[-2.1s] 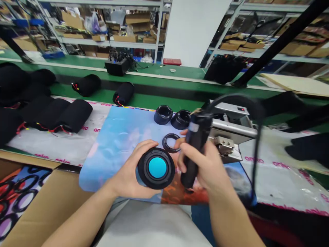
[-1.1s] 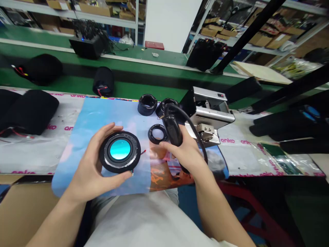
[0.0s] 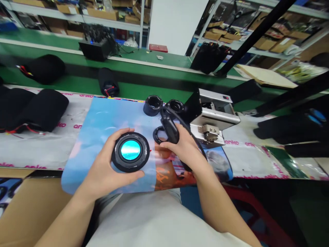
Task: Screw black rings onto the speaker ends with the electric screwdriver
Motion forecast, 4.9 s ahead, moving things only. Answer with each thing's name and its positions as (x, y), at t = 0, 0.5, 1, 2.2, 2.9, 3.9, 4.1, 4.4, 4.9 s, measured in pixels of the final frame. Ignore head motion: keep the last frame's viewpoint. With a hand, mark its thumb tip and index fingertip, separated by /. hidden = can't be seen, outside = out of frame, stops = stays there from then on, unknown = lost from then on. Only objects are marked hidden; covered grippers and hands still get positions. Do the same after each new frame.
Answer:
black cylindrical speaker with blue ends: (131, 152) (129, 153) (129, 153) (130, 149) (135, 149) (140, 151) stops
black corded electric screwdriver: (170, 128) (166, 131) (168, 153) (181, 155) (170, 159) (168, 138) (167, 140) (169, 140) (165, 139)
black plastic ring: (161, 135) (161, 137) (161, 159) (163, 159) (162, 161) (139, 151) stops
left hand: (143, 168)/(129, 130) (143, 169)/(128, 133) (143, 169)/(126, 133) (148, 169)/(127, 128) (150, 168)/(131, 127) (157, 175)/(132, 125) (155, 173)/(132, 125) (156, 175)/(134, 127) (156, 175)/(136, 129)
right hand: (162, 142)/(167, 126) (169, 145)/(163, 121) (168, 166)/(161, 141) (178, 167)/(171, 144) (168, 168)/(164, 148) (146, 163)/(152, 130) (144, 164)/(152, 133) (143, 164)/(152, 128) (148, 161)/(156, 141)

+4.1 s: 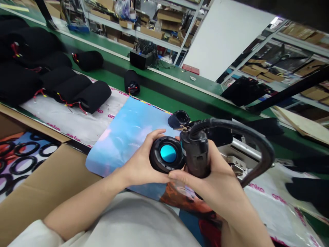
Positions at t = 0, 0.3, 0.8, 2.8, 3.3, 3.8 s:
black cylindrical speaker with blue ends: (167, 155) (167, 156) (166, 156) (211, 169) stops
black corded electric screwdriver: (196, 154) (200, 155) (193, 153) hidden outside outside
black plastic ring: (169, 154) (169, 155) (168, 156) (211, 168) stops
left hand: (175, 181)/(165, 130) (176, 183)/(166, 132) (177, 183)/(167, 134) (219, 186)/(216, 151) stops
right hand: (169, 168)/(180, 143) (170, 167)/(182, 139) (172, 167)/(182, 152) unknown

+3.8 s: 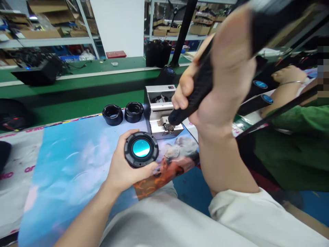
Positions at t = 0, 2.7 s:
black corded electric screwdriver: (211, 72) (200, 62)

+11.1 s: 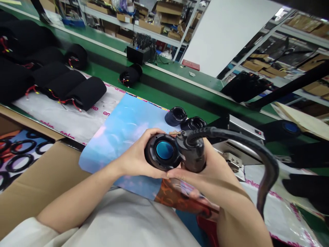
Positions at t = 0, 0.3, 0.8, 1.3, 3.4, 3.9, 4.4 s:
black cylindrical speaker with blue ends: (162, 152) (163, 152) (163, 153) (162, 154) (210, 167) stops
black corded electric screwdriver: (192, 151) (194, 149) (191, 154) (188, 152) hidden hidden outside
black plastic ring: (165, 151) (164, 151) (163, 152) (162, 153) (227, 169) (225, 168) (229, 168)
left hand: (172, 181)/(166, 135) (170, 183)/(165, 135) (170, 184)/(166, 135) (170, 185)/(166, 136) (218, 186)/(218, 152) stops
right hand: (163, 167)/(176, 139) (164, 168)/(174, 137) (167, 165)/(171, 143) (167, 166)/(175, 150) unknown

